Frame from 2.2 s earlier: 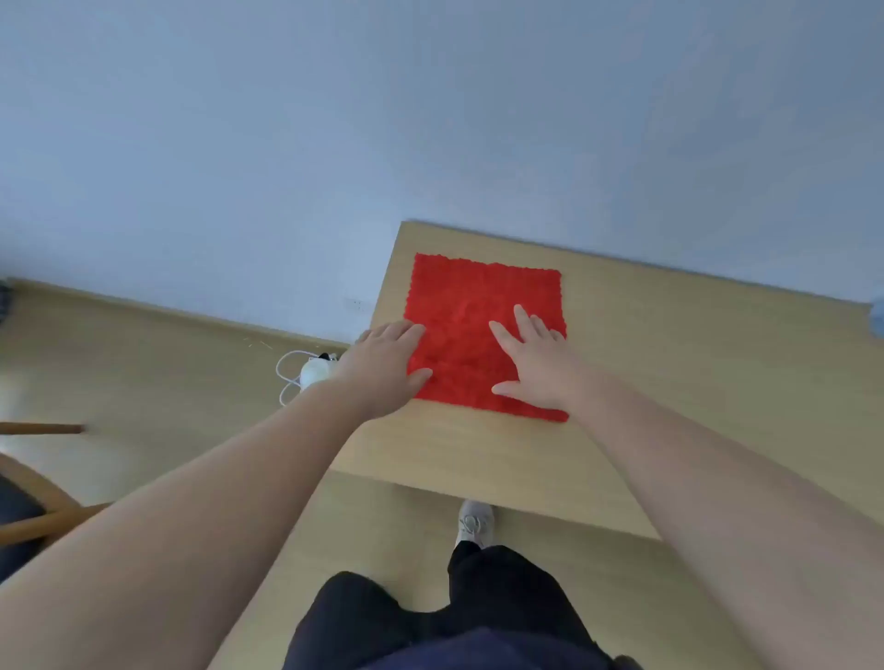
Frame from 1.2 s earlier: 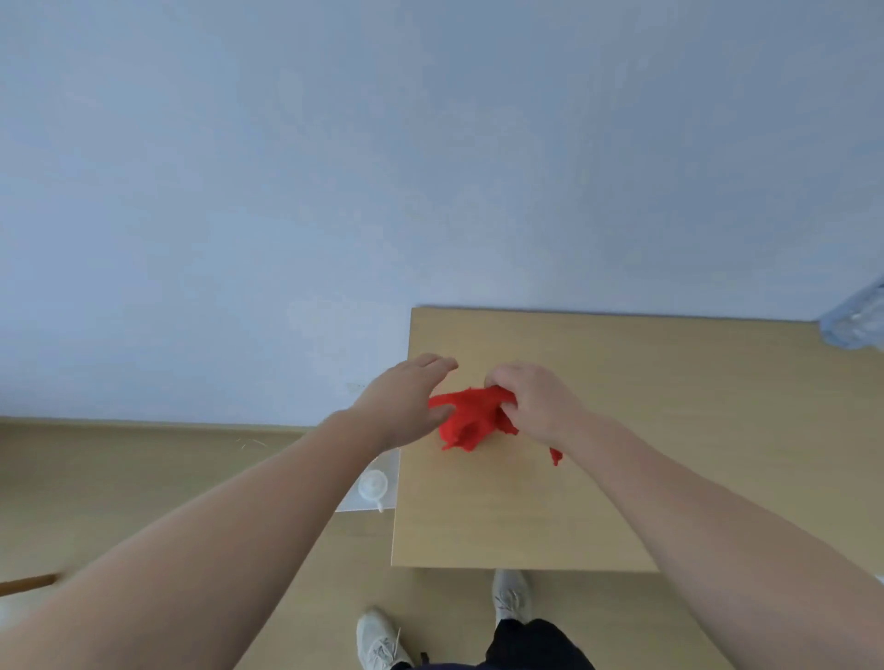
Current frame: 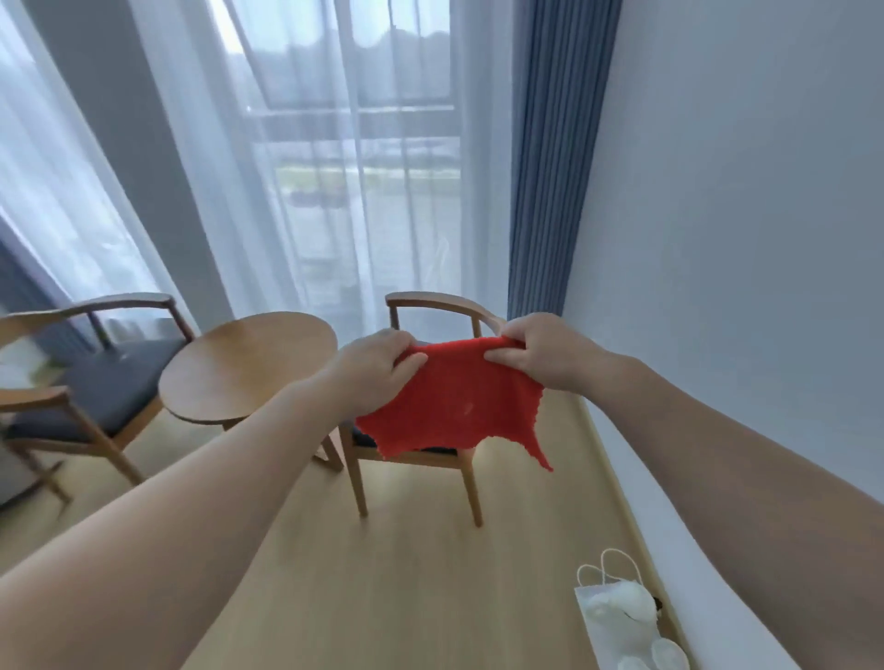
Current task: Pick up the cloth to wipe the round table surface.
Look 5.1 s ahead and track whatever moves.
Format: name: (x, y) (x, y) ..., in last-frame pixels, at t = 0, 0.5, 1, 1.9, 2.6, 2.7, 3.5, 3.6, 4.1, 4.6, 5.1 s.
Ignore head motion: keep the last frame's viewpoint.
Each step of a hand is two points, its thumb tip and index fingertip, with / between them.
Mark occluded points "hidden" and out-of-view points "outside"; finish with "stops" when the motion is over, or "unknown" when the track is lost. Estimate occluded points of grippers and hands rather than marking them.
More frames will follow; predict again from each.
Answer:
red cloth: (459, 397) (157, 397) (132, 372) (203, 309) (234, 319) (243, 324) (287, 370) (288, 371) (301, 347) (283, 365) (266, 387)
left hand: (425, 356)/(422, 355) (129, 378)/(112, 394) (128, 384)/(151, 365) (187, 296)/(186, 292) (222, 316)/(227, 314) (230, 322)/(236, 321) (223, 398)/(221, 395) (218, 397)/(215, 392) stops
right hand: (486, 353)/(505, 369) (222, 356)/(226, 359) (102, 381)/(108, 367) (219, 300)/(217, 298) (252, 314)/(243, 319) (259, 321)/(250, 325) (270, 382)/(281, 373) (270, 384)/(284, 373) (289, 359)/(297, 348) (269, 374)/(277, 365) (254, 401)/(253, 393)

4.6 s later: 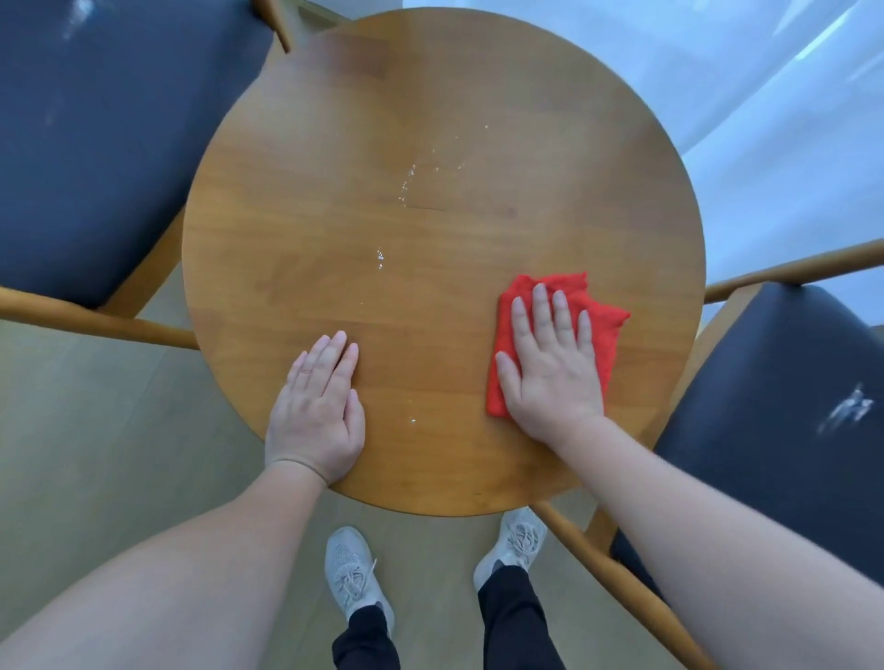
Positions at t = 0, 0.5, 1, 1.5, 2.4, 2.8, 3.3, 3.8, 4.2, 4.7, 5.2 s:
red cloth: (550, 341) (491, 414) (541, 234) (529, 225) (450, 441) (414, 331) (416, 195) (389, 210) (363, 378) (303, 357) (326, 192)
left hand: (349, 386)/(349, 348) (343, 388)/(348, 348) (337, 389)/(340, 347) (339, 389)/(342, 346) (321, 385)/(333, 347) (274, 358)/(287, 323) (275, 358)/(288, 319) (275, 359)/(287, 321) (222, 393)/(227, 356) (178, 409)/(187, 374) (178, 399)/(179, 365)
right hand: (500, 353)/(519, 303) (451, 446)/(444, 392) (500, 236)/(508, 192) (486, 232)/(494, 186) (410, 477)/(397, 424) (374, 345)/(371, 295) (375, 209)/(372, 165) (344, 231)/(341, 185) (318, 404)/(315, 353) (272, 392)/(250, 349) (286, 207)/(276, 162)

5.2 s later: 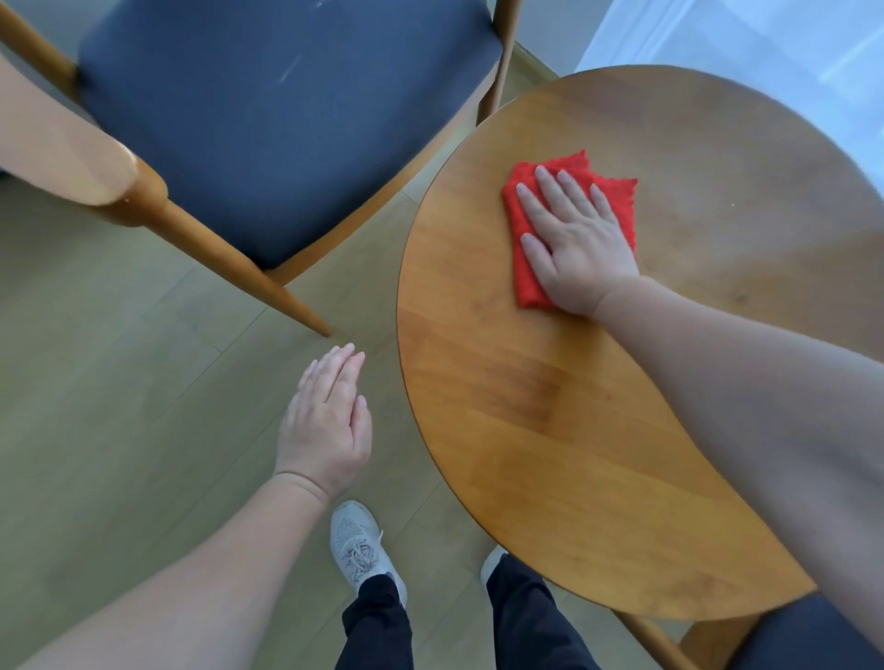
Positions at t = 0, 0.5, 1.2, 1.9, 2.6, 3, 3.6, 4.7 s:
red cloth: (569, 228) (531, 261) (484, 203) (599, 132) (695, 228) (708, 229) (632, 112) (738, 274)
left hand: (359, 395)/(358, 357) (363, 384)/(362, 350) (380, 341)/(378, 305) (510, 261)/(490, 215) (534, 277)/(526, 240) (531, 277)/(525, 240) (528, 278)/(529, 245) (577, 300)/(568, 268)
right hand: (525, 232)/(521, 183) (480, 270)/(482, 216) (435, 210)/(426, 164) (555, 120)/(560, 77) (655, 209)/(677, 169) (665, 206)/(689, 169) (593, 90)/(607, 53) (696, 256)/(714, 216)

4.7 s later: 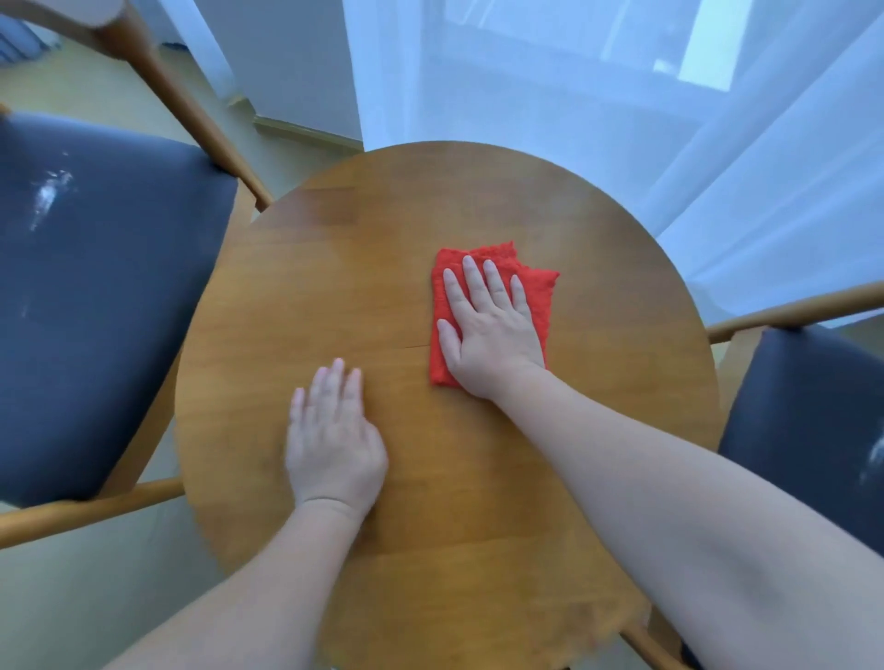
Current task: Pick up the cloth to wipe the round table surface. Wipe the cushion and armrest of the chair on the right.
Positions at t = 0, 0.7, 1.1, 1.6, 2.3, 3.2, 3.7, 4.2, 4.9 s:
red cloth: (490, 312) (602, 323) (667, 338) (522, 250) (603, 247) (436, 178) (373, 239) (763, 422) hidden
left hand: (351, 415)/(343, 379) (399, 410)/(378, 368) (399, 413)/(377, 369) (400, 410)/(379, 374) (401, 410)/(380, 372) (403, 411)/(384, 377) (403, 411)/(387, 376) (410, 416)/(388, 365) unknown
right hand: (443, 318)/(450, 269) (557, 313)/(569, 270) (631, 318)/(660, 285) (476, 246)/(489, 204) (561, 240)/(577, 201) (392, 181)/(397, 140) (337, 232)/(329, 228) (791, 337)/(736, 337) unknown

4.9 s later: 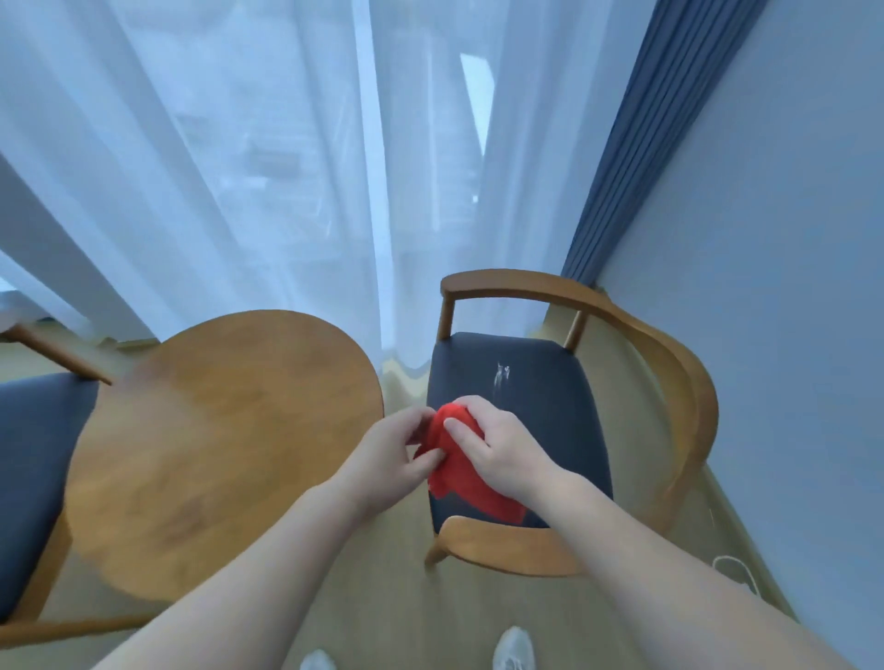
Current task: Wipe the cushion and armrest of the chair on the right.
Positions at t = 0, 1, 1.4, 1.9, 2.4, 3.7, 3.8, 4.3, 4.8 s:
red cloth: (463, 463) (502, 396) (523, 389) (481, 363) (448, 346) (471, 329) (471, 334) (483, 386) (497, 338)
left hand: (444, 450)/(453, 426) (479, 395)/(484, 385) (504, 400)/(502, 392) (486, 425)/(447, 408) (505, 454)/(448, 425) stops
right hand: (450, 420)/(446, 411) (511, 398)/(490, 378) (533, 387)/(508, 376) (489, 364)/(471, 351) (444, 354)/(432, 341) (473, 329)/(461, 324) (472, 333)/(460, 327) (494, 396)/(477, 392) (507, 343)/(493, 332)

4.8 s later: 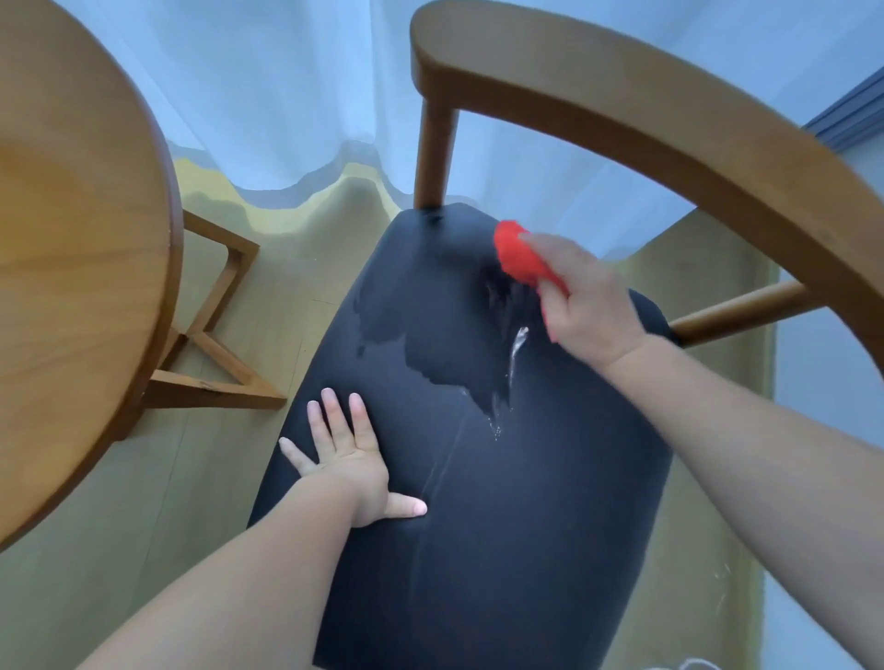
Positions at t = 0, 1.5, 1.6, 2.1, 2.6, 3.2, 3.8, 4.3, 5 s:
red cloth: (525, 260) (595, 330) (611, 313) (605, 290) (579, 410) (651, 330) (637, 338) (603, 513) (544, 516)
left hand: (433, 511)/(339, 398) (438, 505)/(336, 396) (436, 505)/(337, 397) (433, 508)/(338, 396) (436, 504)/(339, 396) (487, 530)/(493, 461) (500, 564)/(530, 509) (486, 565)/(530, 508) outside/(324, 653)
right hand: (545, 283)/(523, 241) (609, 330)/(580, 303) (629, 303)/(599, 281) (613, 315)/(600, 266) (581, 470)/(549, 425) (684, 365)/(655, 316) (657, 386)/(630, 323) (622, 571)/(579, 496) (597, 558)/(534, 471)

